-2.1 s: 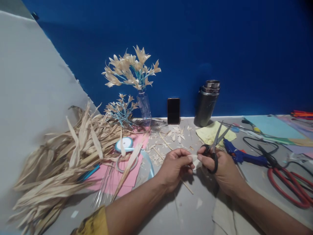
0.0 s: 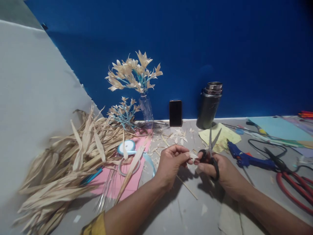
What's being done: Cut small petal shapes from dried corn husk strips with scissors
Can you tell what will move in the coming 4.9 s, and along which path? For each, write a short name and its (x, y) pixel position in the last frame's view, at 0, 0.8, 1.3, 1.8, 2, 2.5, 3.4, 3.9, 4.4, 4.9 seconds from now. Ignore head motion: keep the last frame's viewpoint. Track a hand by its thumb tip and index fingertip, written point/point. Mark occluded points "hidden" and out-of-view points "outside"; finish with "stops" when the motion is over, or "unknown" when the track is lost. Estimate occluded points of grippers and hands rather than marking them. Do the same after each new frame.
black-handled scissors: (210, 152) (214, 152) (215, 149) (216, 146) (214, 151) (216, 149) (223, 139) (225, 138) (219, 140) (213, 145)
small corn husk piece: (193, 156) (196, 161) (199, 163) (203, 163) (203, 166) (204, 169) (180, 135) hidden hidden hidden
left hand: (192, 154)/(188, 153) (198, 157)/(195, 168) (201, 162)/(195, 167) (204, 162)/(198, 166) (206, 164)/(199, 169) (209, 169)/(202, 173) (181, 133)/(178, 135) unknown
right hand: (195, 164)/(197, 159) (203, 167)/(204, 164) (199, 163)/(200, 157) (209, 159)/(203, 160) (201, 167)/(201, 164) (202, 166)/(203, 164) (211, 148)/(213, 153) (211, 143)/(213, 147) (206, 149)/(210, 150) (201, 154)/(206, 155)

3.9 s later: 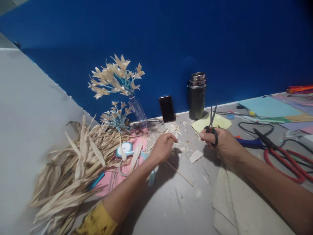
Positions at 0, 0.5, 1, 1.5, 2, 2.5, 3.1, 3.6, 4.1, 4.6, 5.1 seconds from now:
black-handled scissors: (211, 127) (206, 130) (201, 135) (198, 138) (198, 141) (194, 148) (198, 140) (201, 136) (207, 131) (202, 143) (204, 146)
right hand: (198, 134)/(201, 137) (194, 140)/(199, 140) (191, 146)/(196, 146) (191, 151)/(195, 148) (191, 154)/(191, 149) (192, 156)/(192, 155) (191, 153)/(191, 146) (194, 150)/(193, 144) (194, 146)/(195, 142) (192, 152)/(192, 150) (195, 152)/(194, 151)

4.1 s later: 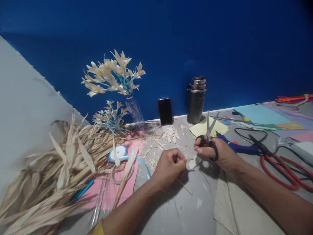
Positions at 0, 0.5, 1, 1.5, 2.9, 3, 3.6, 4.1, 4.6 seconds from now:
black-handled scissors: (208, 136) (203, 149) (206, 152) (206, 144) (203, 144) (203, 144) (205, 143) stops
small corn husk piece: (189, 158) (190, 158) (192, 158) (189, 156) (193, 163) (194, 164) (196, 164) (196, 163) (193, 162)
left hand: (186, 163)/(184, 166) (189, 159)/(192, 162) (188, 159)/(189, 160) (189, 155)/(184, 158) (196, 161)/(191, 166) (196, 163)/(191, 166) (195, 164)/(190, 167) (196, 165)/(191, 168) (188, 155)/(186, 165)
right hand: (196, 151)/(195, 147) (193, 158)/(193, 157) (196, 158)/(195, 157) (193, 157)/(192, 150) (193, 161)/(193, 158) (195, 162)/(195, 159) (198, 162)/(198, 161) (197, 165)/(195, 162) (195, 159)/(196, 158)

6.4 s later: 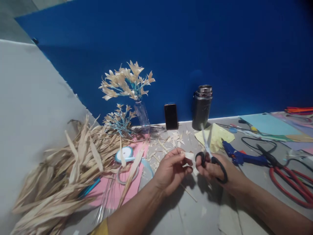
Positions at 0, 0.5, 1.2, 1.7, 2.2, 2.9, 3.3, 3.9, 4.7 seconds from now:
black-handled scissors: (207, 150) (194, 166) (193, 167) (193, 168) (192, 169) (216, 150) (192, 163) stops
small corn husk piece: (189, 156) (182, 153) (181, 154) (180, 154) (179, 155) (196, 169) (184, 149) (184, 156) (185, 157)
left hand: (187, 154)/(186, 158) (181, 152)/(179, 154) (180, 152)/(177, 153) (180, 152)/(177, 154) (178, 153)/(174, 153) (196, 167)/(192, 167) (186, 155)/(181, 155) (187, 157)/(182, 159) (187, 156)/(181, 158)
right hand: (202, 166)/(198, 169) (193, 180)/(192, 188) (189, 183)/(200, 195) (190, 185)/(203, 194) (191, 185)/(208, 197) (198, 158)/(199, 156) (189, 168)/(188, 182) (184, 178)/(195, 188) (184, 177)/(201, 189)

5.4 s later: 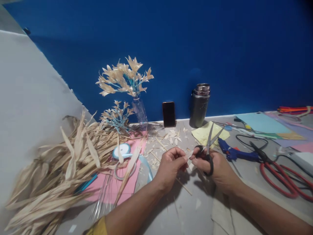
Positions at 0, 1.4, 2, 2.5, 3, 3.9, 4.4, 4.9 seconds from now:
black-handled scissors: (208, 148) (211, 143) (212, 147) (188, 162) (188, 163) (202, 153) (189, 164) (189, 164)
small corn husk piece: (190, 157) (195, 165) (189, 156) (178, 151) (178, 153) (188, 162) (179, 152) (174, 147)
left hand: (191, 158)/(185, 159) (199, 169)/(192, 170) (195, 160)/(188, 161) (179, 155)/(178, 155) (180, 157)/(178, 157) (189, 164)/(186, 163) (182, 152)/(176, 148) (180, 149)/(172, 146)
right hand: (190, 161)/(192, 156) (200, 160)/(197, 159) (191, 156)/(194, 157) (184, 171)/(191, 185) (183, 175)/(193, 188) (190, 165)/(194, 168) (184, 172)/(191, 185) (183, 175)/(199, 189)

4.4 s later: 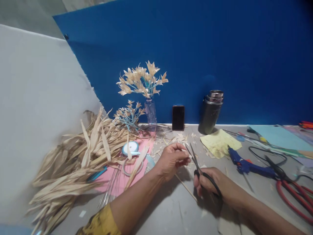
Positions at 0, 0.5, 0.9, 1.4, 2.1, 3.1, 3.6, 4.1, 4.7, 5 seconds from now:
black-handled scissors: (198, 168) (197, 168) (197, 168) (205, 160) (217, 158) (220, 153) (218, 154) (220, 154) stops
small corn husk piece: (189, 155) (184, 149) (185, 149) (189, 158) (204, 171) (200, 164) (202, 168) (201, 166) (200, 166) (203, 167)
left hand: (192, 155)/(185, 151) (190, 152)/(182, 149) (190, 152)/(181, 149) (194, 156)/(185, 153) (206, 171)/(199, 173) (205, 169)/(203, 170) (205, 168)/(200, 170) (205, 170)/(201, 170) (204, 172)/(202, 170) (204, 167)/(199, 170)
right hand: (193, 176)/(198, 190) (190, 178)/(206, 195) (191, 177)/(204, 194) (193, 171)/(199, 173) (199, 173)/(203, 168) (201, 164)/(205, 169) (201, 167)/(203, 167) (201, 164)/(203, 165) (201, 166)/(203, 168) (205, 166)/(205, 167)

